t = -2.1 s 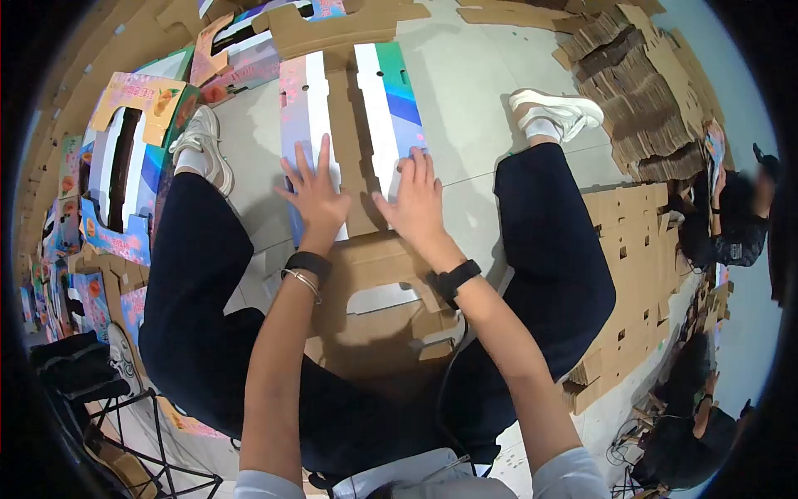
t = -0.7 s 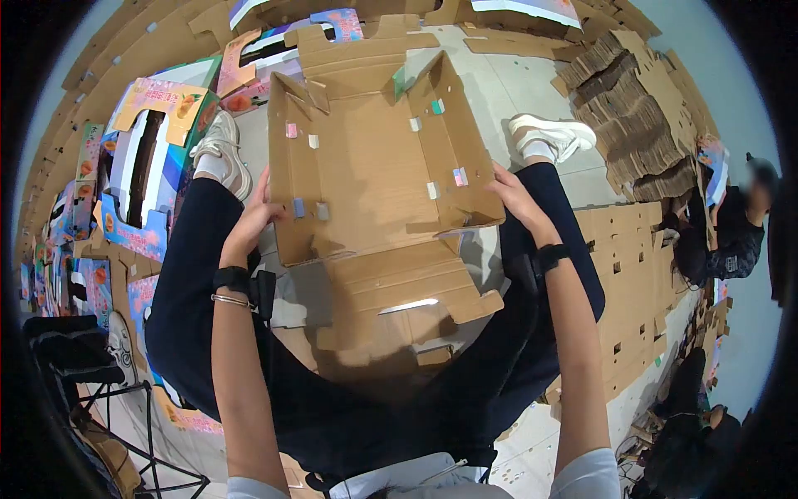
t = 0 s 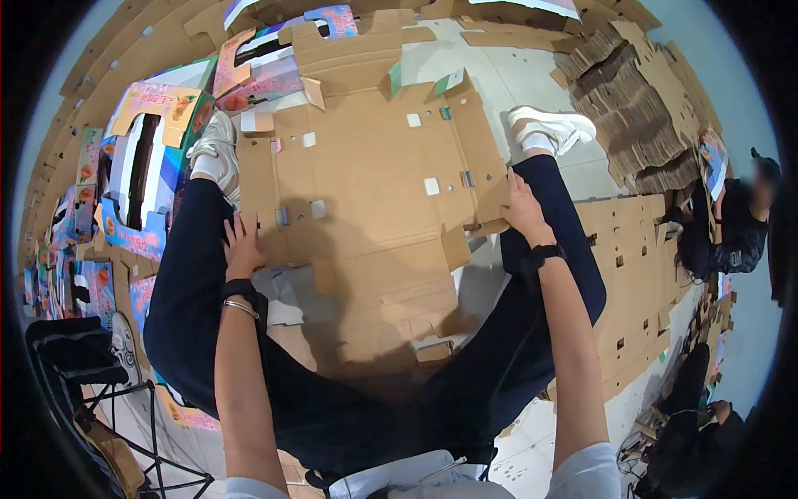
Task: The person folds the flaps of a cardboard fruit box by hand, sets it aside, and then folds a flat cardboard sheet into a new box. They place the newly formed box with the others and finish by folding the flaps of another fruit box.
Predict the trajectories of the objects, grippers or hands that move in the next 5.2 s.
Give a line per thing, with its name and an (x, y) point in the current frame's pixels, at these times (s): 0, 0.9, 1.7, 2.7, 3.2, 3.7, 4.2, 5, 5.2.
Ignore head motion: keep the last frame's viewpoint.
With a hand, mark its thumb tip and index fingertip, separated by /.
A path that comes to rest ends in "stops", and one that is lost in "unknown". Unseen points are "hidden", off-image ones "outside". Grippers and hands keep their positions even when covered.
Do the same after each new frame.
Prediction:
left hand: (257, 259)/(252, 210) (271, 263)/(265, 225) (271, 210)/(265, 193) (280, 131)/(276, 106) (300, 143)/(295, 119) (341, 171)/(343, 142) (317, 126)/(320, 103) (301, 114)/(293, 92) (302, 116)/(295, 92)
right hand: (503, 208)/(509, 169) (496, 244)/(477, 197) (493, 175)/(490, 144) (438, 100)/(452, 83) (420, 117)/(431, 95) (398, 153)/(402, 124) (390, 113)/(381, 87) (408, 90)/(423, 68) (410, 87)/(424, 66)

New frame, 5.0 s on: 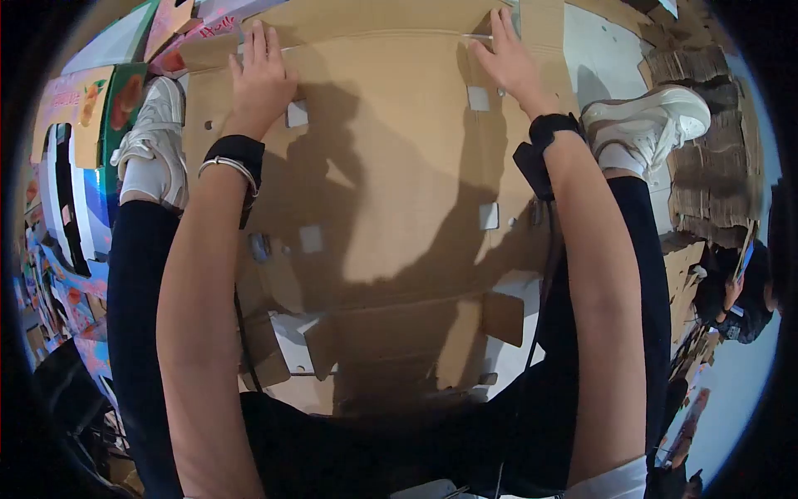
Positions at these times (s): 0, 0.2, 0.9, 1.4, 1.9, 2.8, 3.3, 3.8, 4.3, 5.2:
unfolded cardboard fruit box: (389, 168) (393, 168) (393, 176) (398, 197) (395, 167) (394, 175) (393, 175) (395, 163) stops
left hand: (284, 64)/(271, 29) (286, 67)/(273, 30) (375, 239)/(355, 183) (359, 330)/(326, 310) unknown
right hand: (472, 41)/(498, 11) (476, 39)/(501, 10) (419, 267)/(413, 217) (460, 313)/(475, 279) (492, 284)/(519, 259) (484, 299)/(507, 270) (478, 294)/(504, 262) (492, 246)/(512, 210) (510, 227)/(533, 197) (513, 212)/(529, 184)

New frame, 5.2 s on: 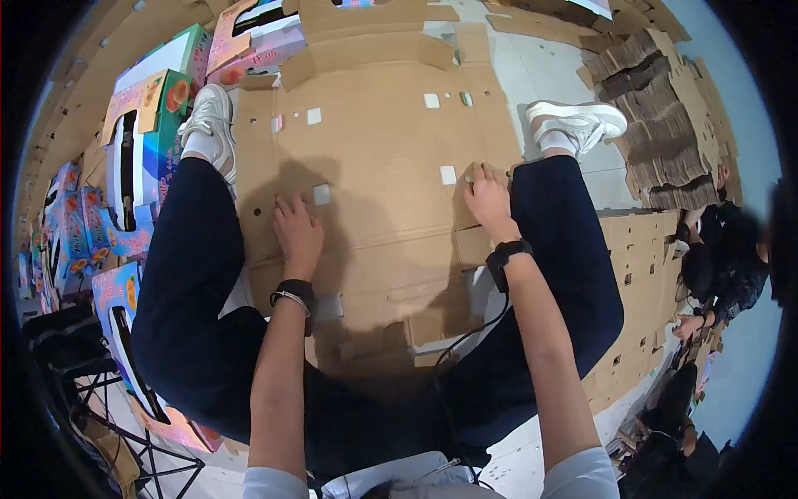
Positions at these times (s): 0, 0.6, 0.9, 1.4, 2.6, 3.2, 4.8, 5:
unfolded cardboard fruit box: (378, 147) (383, 161) (388, 173) (387, 168) (388, 169) (388, 169) (352, 70) (342, 23)
left hand: (311, 217)/(294, 196) (313, 230)/(297, 213) (313, 236)/(301, 229) (328, 176)/(318, 147) (296, 155)/(280, 138) (290, 176)/(270, 157) (163, 192)/(171, 194) (132, 180)/(139, 178)
right hand: (468, 185)/(478, 164) (479, 198)/(488, 197) (477, 208)/(488, 209) (456, 155)/(466, 129) (472, 130)/(480, 120) (469, 164)/(482, 141) (566, 160)/(559, 156) (606, 158)/(594, 148)

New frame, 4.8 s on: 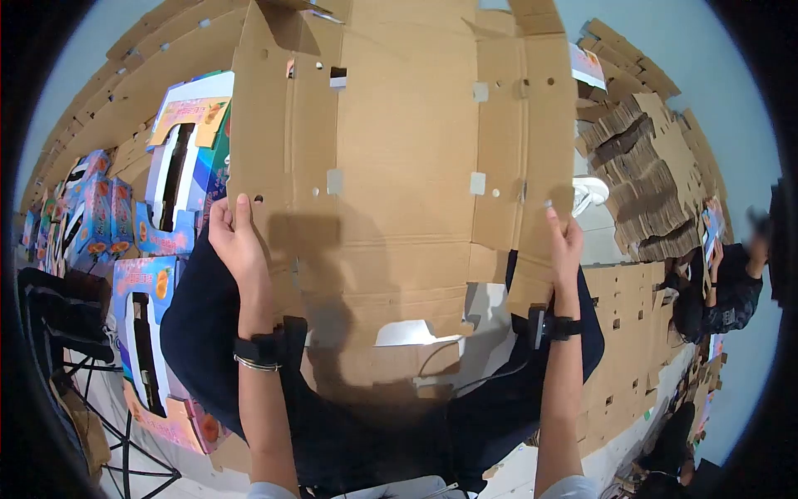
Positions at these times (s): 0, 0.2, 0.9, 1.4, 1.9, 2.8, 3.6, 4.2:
unfolded cardboard fruit box: (405, 137) (410, 105) (672, 238) (633, 352) (616, 355) (627, 343) (621, 354) (621, 352)
left hand: (239, 195)/(243, 199) (224, 173)/(226, 175) unknown
right hand: (550, 212)/(546, 211) (578, 206)/(572, 201) (723, 417)/(725, 397) (617, 456)/(616, 448) (590, 361)/(605, 345) (586, 324)/(595, 327) (582, 321)/(586, 321) (579, 321)/(593, 310)

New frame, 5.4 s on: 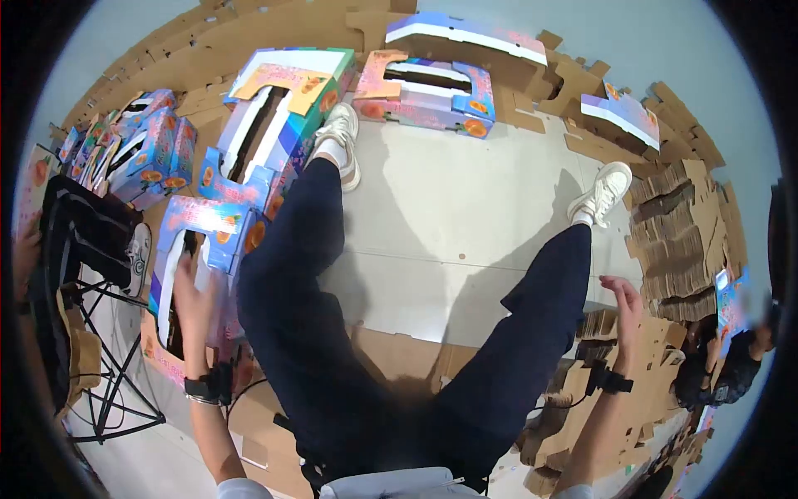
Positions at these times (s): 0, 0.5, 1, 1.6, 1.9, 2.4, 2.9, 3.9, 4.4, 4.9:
colorful peach-print fruit box: (191, 287) (178, 283) (163, 271) (105, 299) (124, 298) (161, 102) (346, 6) (444, 206) (427, 195) (428, 197)
left hand: (211, 278)/(186, 256) (216, 312)/(174, 273) (210, 309)/(158, 266) (172, 319)/(94, 295) (207, 344)/(107, 307) (238, 254)/(130, 110) (368, 167)/(352, 2) (440, 266)/(468, 221) (427, 251)/(452, 208) (429, 251)/(454, 208)
right hand: (616, 284)/(605, 281) (565, 338)/(561, 317) (626, 336)/(615, 323) (621, 349)/(612, 313) (617, 348)/(605, 319) (635, 327)/(622, 309) (621, 285)/(617, 247) (485, 250)/(479, 229) (464, 252)/(455, 222) (460, 250)/(452, 238)

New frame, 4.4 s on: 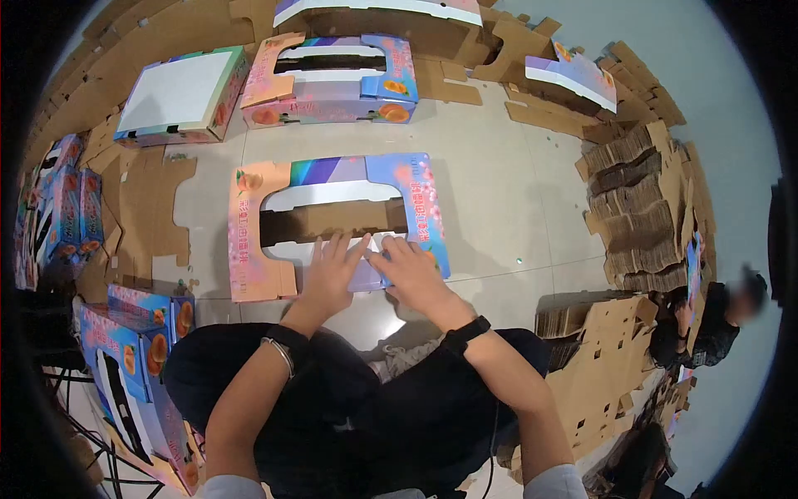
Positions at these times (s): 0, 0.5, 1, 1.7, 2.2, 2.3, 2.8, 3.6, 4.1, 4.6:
colorful peach-print fruit box: (334, 225) (335, 225) (339, 224) (376, 218) (385, 226) stops
left hand: (348, 288)/(367, 236) (349, 288)/(370, 235) (349, 288)/(372, 237) (349, 279)/(388, 253) (367, 302)/(397, 268) (366, 302)/(396, 269) (364, 301)/(398, 267) (362, 300)/(392, 269) (359, 297)/(393, 267) (356, 295)/(391, 265)
right hand: (392, 284)/(373, 254) (386, 283)/(374, 272) (386, 286)/(377, 278) (381, 303)/(379, 294) (389, 307)/(389, 303) (389, 306)/(387, 302) (390, 306)/(389, 302) (387, 306)/(381, 301) (381, 319)/(377, 308) (434, 249)/(434, 229)

